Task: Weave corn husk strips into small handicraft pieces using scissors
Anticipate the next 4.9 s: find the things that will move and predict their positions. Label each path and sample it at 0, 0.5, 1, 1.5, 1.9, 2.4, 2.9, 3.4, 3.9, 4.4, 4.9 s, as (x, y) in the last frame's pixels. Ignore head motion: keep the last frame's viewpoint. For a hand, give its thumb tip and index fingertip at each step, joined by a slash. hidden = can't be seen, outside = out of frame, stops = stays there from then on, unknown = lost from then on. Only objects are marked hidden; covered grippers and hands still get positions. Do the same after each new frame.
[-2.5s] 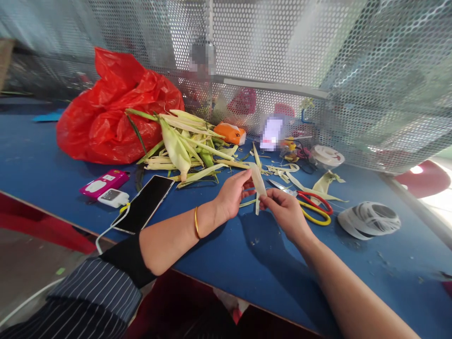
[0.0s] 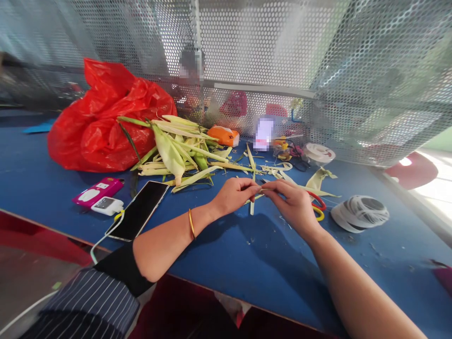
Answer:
scissors with red and yellow handles: (315, 202) (315, 202) (315, 202) (291, 194) (301, 192) (283, 198) (273, 200) (272, 195) (295, 196) (302, 205) (302, 205)
bunch of corn husk strips: (258, 191) (261, 191) (260, 188) (252, 179) (251, 175) (246, 170) (244, 171) (244, 170) (247, 171) (269, 203) (262, 195)
left hand: (261, 189)/(260, 198) (262, 191)/(263, 193) (259, 189)/(258, 195) (253, 181)/(253, 186) (249, 177)/(250, 181) (245, 171)/(246, 175) (244, 171)/(244, 176) (244, 170)/(245, 175) (246, 172)/(248, 174) (272, 205)/(274, 206) (265, 196)/(266, 202)
right hand: (266, 190)/(261, 192) (267, 186)/(270, 197) (284, 193)/(283, 196) (303, 200)/(295, 192) (307, 196)/(297, 181) (271, 199)/(271, 182) (261, 202)/(260, 188) (260, 197)/(258, 189) (299, 200)/(303, 203) (263, 184)/(254, 197) (261, 190)/(262, 196)

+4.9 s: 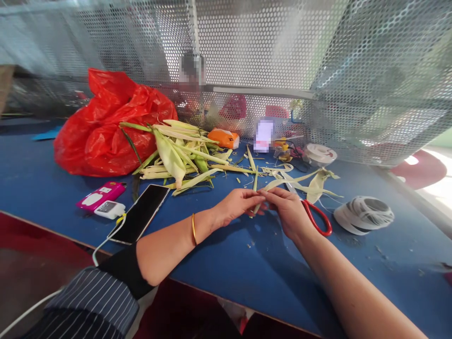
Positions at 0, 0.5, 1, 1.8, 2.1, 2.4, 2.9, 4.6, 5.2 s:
bunch of corn husk strips: (261, 197) (237, 181) (251, 193) (245, 191) (244, 191) (244, 191) (229, 180) (245, 194) (257, 189)
thin green husk strip: (246, 199) (246, 199) (246, 199) (246, 199) (246, 199) (246, 199) (251, 196) (238, 169) (266, 177)
left hand: (265, 198)/(266, 204) (241, 181)/(244, 184) (253, 192)/(258, 194) (252, 186)/(259, 191) (247, 183)/(255, 185) (249, 185)/(256, 186) (233, 173)/(238, 174) (253, 191)/(257, 192) (260, 200)/(262, 206)
right hand: (260, 192)/(262, 198) (254, 210)/(257, 212) (252, 197)/(256, 204) (246, 202)/(245, 206) (245, 208)/(244, 208) (244, 206)/(244, 209) (243, 207)/(238, 203) (247, 209)/(249, 203) (254, 194)/(253, 201)

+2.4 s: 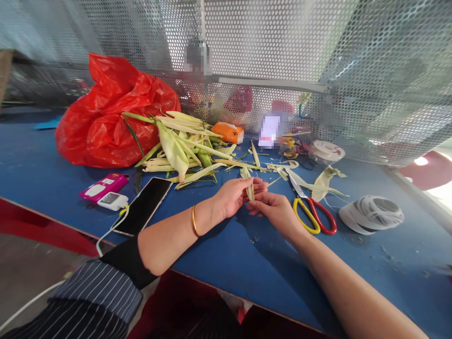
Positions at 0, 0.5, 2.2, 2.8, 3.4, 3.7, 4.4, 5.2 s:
bunch of corn husk strips: (249, 186) (233, 174) (250, 189) (262, 185) (276, 188) (283, 186) (256, 216) (243, 210)
thin green husk strip: (272, 183) (258, 191) (252, 165) (281, 174) hidden hidden hidden hidden
left hand: (254, 180)/(261, 182) (238, 168)/(244, 168) (258, 187)/(262, 188) (265, 196)/(267, 202) (269, 192)/(268, 211) (271, 197)/(265, 211) (278, 193)/(274, 202) (253, 187)/(257, 190)
right hand: (249, 202)/(248, 204) (247, 203)/(242, 199) (252, 205)/(254, 199) (260, 190)/(258, 197) (282, 177)/(292, 187) (301, 169)/(305, 176) (271, 188)/(273, 194) (301, 164)/(294, 165)

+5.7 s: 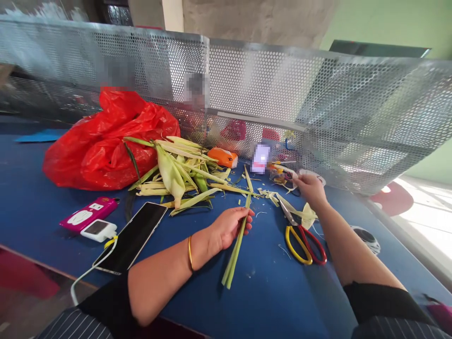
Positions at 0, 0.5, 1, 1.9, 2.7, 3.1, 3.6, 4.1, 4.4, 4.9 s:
bunch of corn husk strips: (239, 237) (239, 225) (242, 235) (238, 232) (240, 240) (241, 240) (241, 240) (242, 239) stops
thin whitish strip: (285, 169) (268, 206) (268, 216) (271, 212) (279, 209) (281, 214) (284, 214) (287, 211) (286, 211) (305, 225)
left hand: (248, 210)/(252, 215) (255, 200)/(253, 208) (263, 213)/(259, 219) (249, 207)/(252, 212) (259, 217)/(259, 223) (260, 222)/(261, 228) (263, 223)/(261, 228) (260, 218)/(261, 222) (257, 217)/(260, 222) (254, 213)/(256, 218)
right hand: (292, 178)/(292, 184) (280, 204)/(282, 211) (273, 213)/(275, 220) (287, 212)/(285, 213) (300, 196)/(300, 201) (310, 192)/(312, 198) (318, 189)/(318, 197) (328, 189)/(329, 197) (326, 189)/(327, 196) (345, 205)/(340, 207)

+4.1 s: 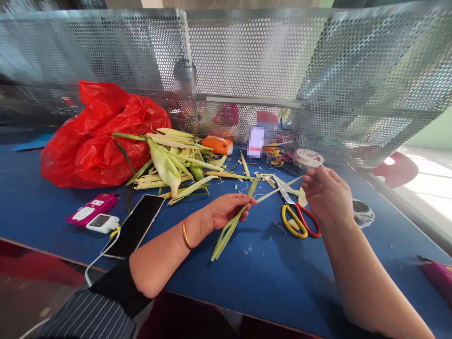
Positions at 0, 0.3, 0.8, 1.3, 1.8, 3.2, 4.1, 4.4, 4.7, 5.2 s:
bunch of corn husk strips: (236, 220) (237, 220) (236, 218) (243, 222) (244, 224) (226, 206) (237, 219) (238, 220) (238, 210) (229, 208)
thin whitish strip: (278, 190) (278, 191) (292, 201) (252, 239) (247, 243) (235, 212) (236, 239) (235, 240) (240, 230) (233, 212)
left hand: (253, 199)/(253, 203) (250, 199)/(253, 203) (247, 196)/(249, 200) (259, 199)/(259, 204) (258, 203)/(261, 208) (227, 175)/(230, 175) (258, 197)/(259, 203) (262, 200)/(262, 208) (250, 187)/(252, 192) (226, 172)/(228, 173)
right hand: (317, 164)/(319, 172) (316, 165)/(317, 172) (329, 176)/(326, 179) (257, 195)/(260, 198) (257, 196)/(259, 199) (228, 220)/(225, 230) (260, 191)/(258, 195) (258, 192)/(260, 199) (256, 192)/(245, 196) (231, 216)/(220, 221)

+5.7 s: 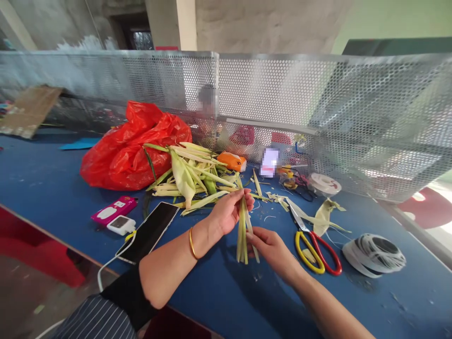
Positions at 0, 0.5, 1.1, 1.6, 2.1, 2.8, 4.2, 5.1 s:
bunch of corn husk strips: (244, 222) (253, 244) (254, 245) (254, 246) (254, 246) (256, 240) (246, 238) (244, 246)
thin whitish strip: (251, 231) (252, 258) (253, 258) (254, 259) (253, 256) (265, 247) hidden hidden
left hand: (243, 192)/(248, 192) (275, 221)/(275, 226) (277, 222)/(277, 227) (276, 223)/(278, 229) (277, 226)/(278, 231) (273, 218)/(274, 222) (268, 214)/(268, 222) (268, 222)/(268, 230)
right hand: (245, 232)/(240, 243) (275, 211)/(272, 220) (276, 212)/(275, 222) (278, 212)/(276, 219) (279, 213)/(275, 220) (279, 211)/(267, 215) (272, 213)/(263, 213) (344, 224)/(338, 226)

